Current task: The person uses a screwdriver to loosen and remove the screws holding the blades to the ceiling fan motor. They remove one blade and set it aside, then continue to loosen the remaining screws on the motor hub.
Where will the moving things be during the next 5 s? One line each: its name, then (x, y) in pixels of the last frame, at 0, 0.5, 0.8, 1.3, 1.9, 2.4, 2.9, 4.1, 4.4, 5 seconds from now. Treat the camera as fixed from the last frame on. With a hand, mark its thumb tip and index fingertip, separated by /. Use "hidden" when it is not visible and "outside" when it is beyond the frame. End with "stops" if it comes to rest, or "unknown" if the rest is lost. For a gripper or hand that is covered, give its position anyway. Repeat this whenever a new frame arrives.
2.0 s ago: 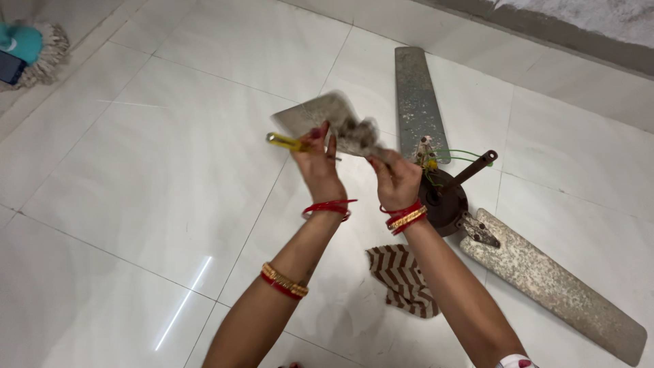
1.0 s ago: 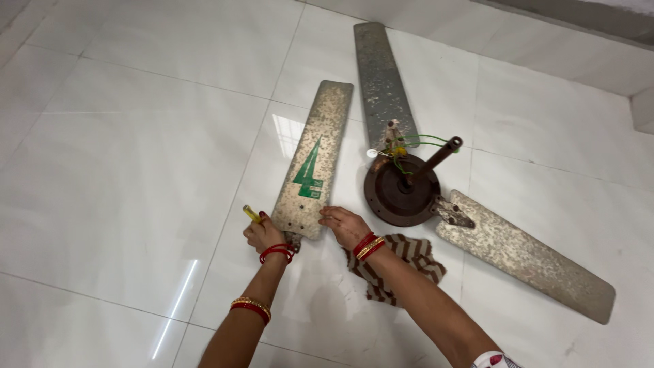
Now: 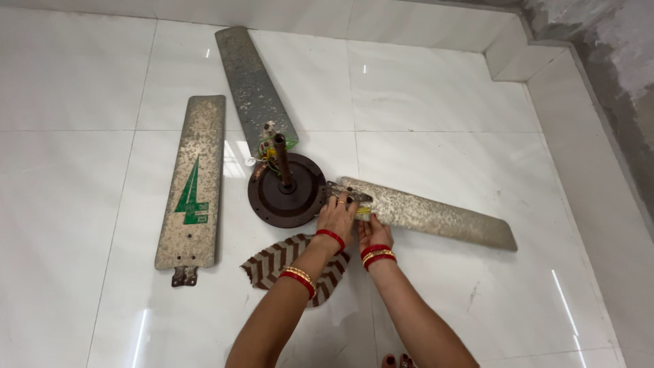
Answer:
beige fan blade with green logo: (424, 215) (431, 179) (449, 157) (236, 121) (213, 176) (206, 184) (186, 189) stops
yellow-handled screwdriver: (361, 210) (376, 191) (366, 185) (185, 207) (187, 240) (198, 236) (290, 189) (300, 177) (301, 179) (290, 185)
brown fan motor with grey blade: (287, 189) (287, 189) (287, 189) (287, 189) (287, 189) (287, 189) (292, 198) (307, 196) (312, 197) (299, 201)
left hand: (343, 230)/(352, 204) (361, 196)/(364, 192) (363, 195)/(362, 189) (197, 202)/(195, 198) (193, 238)/(193, 243) (204, 236)/(199, 238) (300, 188)/(285, 167) (293, 184)/(293, 161) (297, 184)/(296, 162) (297, 184)/(290, 162)
right hand: (373, 214)/(375, 217) (399, 203)/(386, 197) (402, 177)/(402, 163) (269, 198)/(273, 181) (246, 225)/(249, 213) (255, 228)/(259, 212) (306, 172)/(310, 139) (328, 171)/(332, 158) (338, 180)/(339, 170) (317, 222)/(329, 218)

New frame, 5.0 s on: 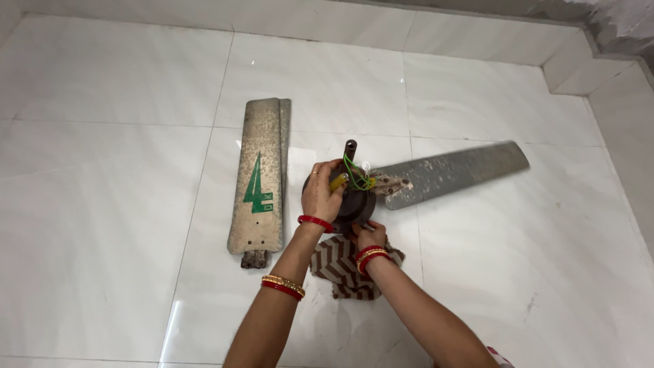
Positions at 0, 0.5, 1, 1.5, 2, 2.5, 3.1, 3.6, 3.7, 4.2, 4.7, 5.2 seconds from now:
yellow-handled screwdriver: (337, 183) (331, 191) (363, 203) (383, 188) (374, 193) (370, 193) (366, 191) (360, 198) stops
brown fan motor with grey blade: (345, 199) (335, 191) (327, 190) stops
left hand: (344, 183)/(340, 161) (337, 192)/(324, 183) (359, 211)/(364, 196) (346, 222)/(348, 205) (356, 238)/(352, 212) (357, 238)/(353, 211) (348, 220)/(352, 203) (357, 205)/(356, 192) stops
right hand: (356, 224)/(368, 221) (348, 227)/(340, 225) (360, 225)/(357, 207) (375, 197)/(388, 165) (368, 200)/(376, 171) (365, 200)/(371, 178) (364, 196)/(365, 175) (359, 199)/(352, 185) (361, 199)/(352, 184) (363, 198)/(357, 184) stops

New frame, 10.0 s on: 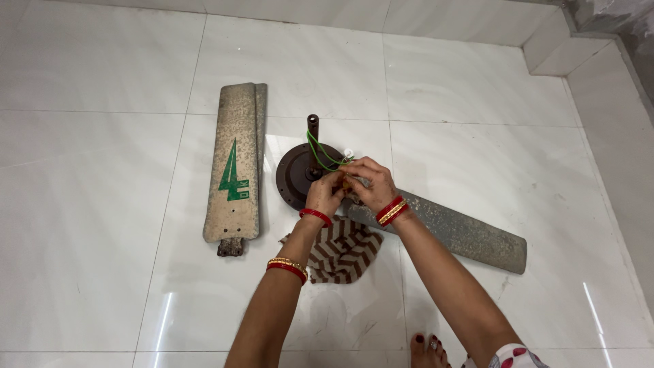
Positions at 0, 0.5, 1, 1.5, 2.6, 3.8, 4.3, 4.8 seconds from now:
yellow-handled screwdriver: (345, 185) (344, 180) (343, 184) (332, 184) (334, 201) (335, 198) (371, 172) (366, 172)
left hand: (342, 190)/(344, 172) (342, 190)/(343, 173) (339, 190)/(343, 176) (332, 196)/(331, 184) (332, 212)/(332, 199) (334, 207)/(333, 196) (337, 209)/(341, 192) (342, 220)/(348, 199)
right hand: (350, 180)/(340, 169) (345, 186)/(339, 174) (348, 182)/(340, 169) (351, 194)/(348, 186) (348, 232)/(346, 223) (341, 219)/(340, 203) (365, 178)/(381, 151) (361, 175)/(368, 153)

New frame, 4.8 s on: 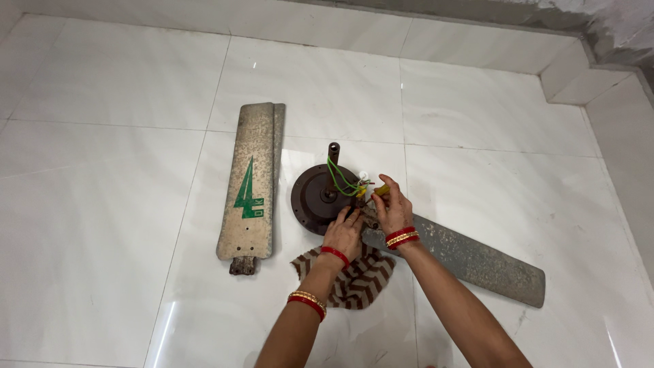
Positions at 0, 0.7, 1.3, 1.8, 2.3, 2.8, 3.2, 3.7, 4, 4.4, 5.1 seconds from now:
yellow-handled screwdriver: (379, 192) (371, 188) (370, 189) (365, 189) (363, 191) (363, 193) (363, 194) stops
left hand: (353, 238)/(360, 217) (358, 242)/(361, 217) (356, 241)/(361, 217) (357, 243)/(360, 216) (354, 221)/(356, 200) (355, 207)/(359, 186) stops
right hand: (374, 194)/(381, 173) (370, 191)/(369, 169) (372, 193)/(368, 171) (366, 192)/(360, 176) (370, 192)/(363, 179) (369, 191)/(359, 177) (367, 190)/(362, 175) (369, 191)/(360, 178) (367, 191)/(360, 181) (367, 191)/(361, 180) (361, 195)/(362, 187)

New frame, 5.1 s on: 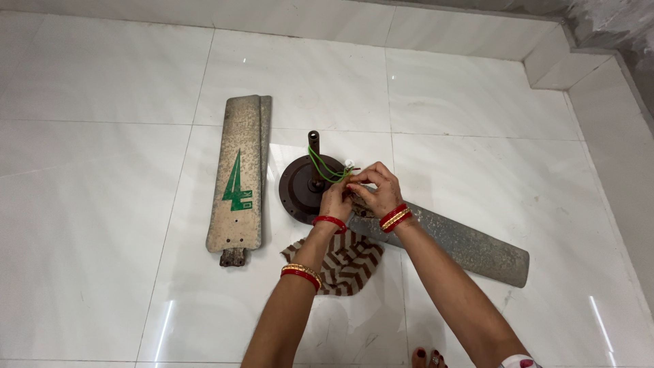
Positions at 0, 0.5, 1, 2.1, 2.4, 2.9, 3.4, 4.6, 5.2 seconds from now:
yellow-handled screwdriver: (349, 187) (350, 187) (354, 187) (352, 186) (353, 186) (352, 184) (350, 186) (350, 188) (327, 199)
left hand: (345, 197)/(350, 176) (346, 197)/(350, 177) (344, 197)/(350, 175) (348, 196)/(349, 175) (346, 197)/(349, 174) (345, 196)/(349, 175) (346, 195)/(350, 181) (345, 192)/(347, 181) (337, 206)/(335, 195)
right hand: (351, 184)/(352, 177) (353, 188)/(348, 179) (357, 180)/(348, 172) (351, 190)/(348, 178) (356, 187)/(350, 177) (363, 182)/(350, 174) (350, 190)/(345, 180) (367, 193)/(348, 175) (358, 197)/(357, 187)

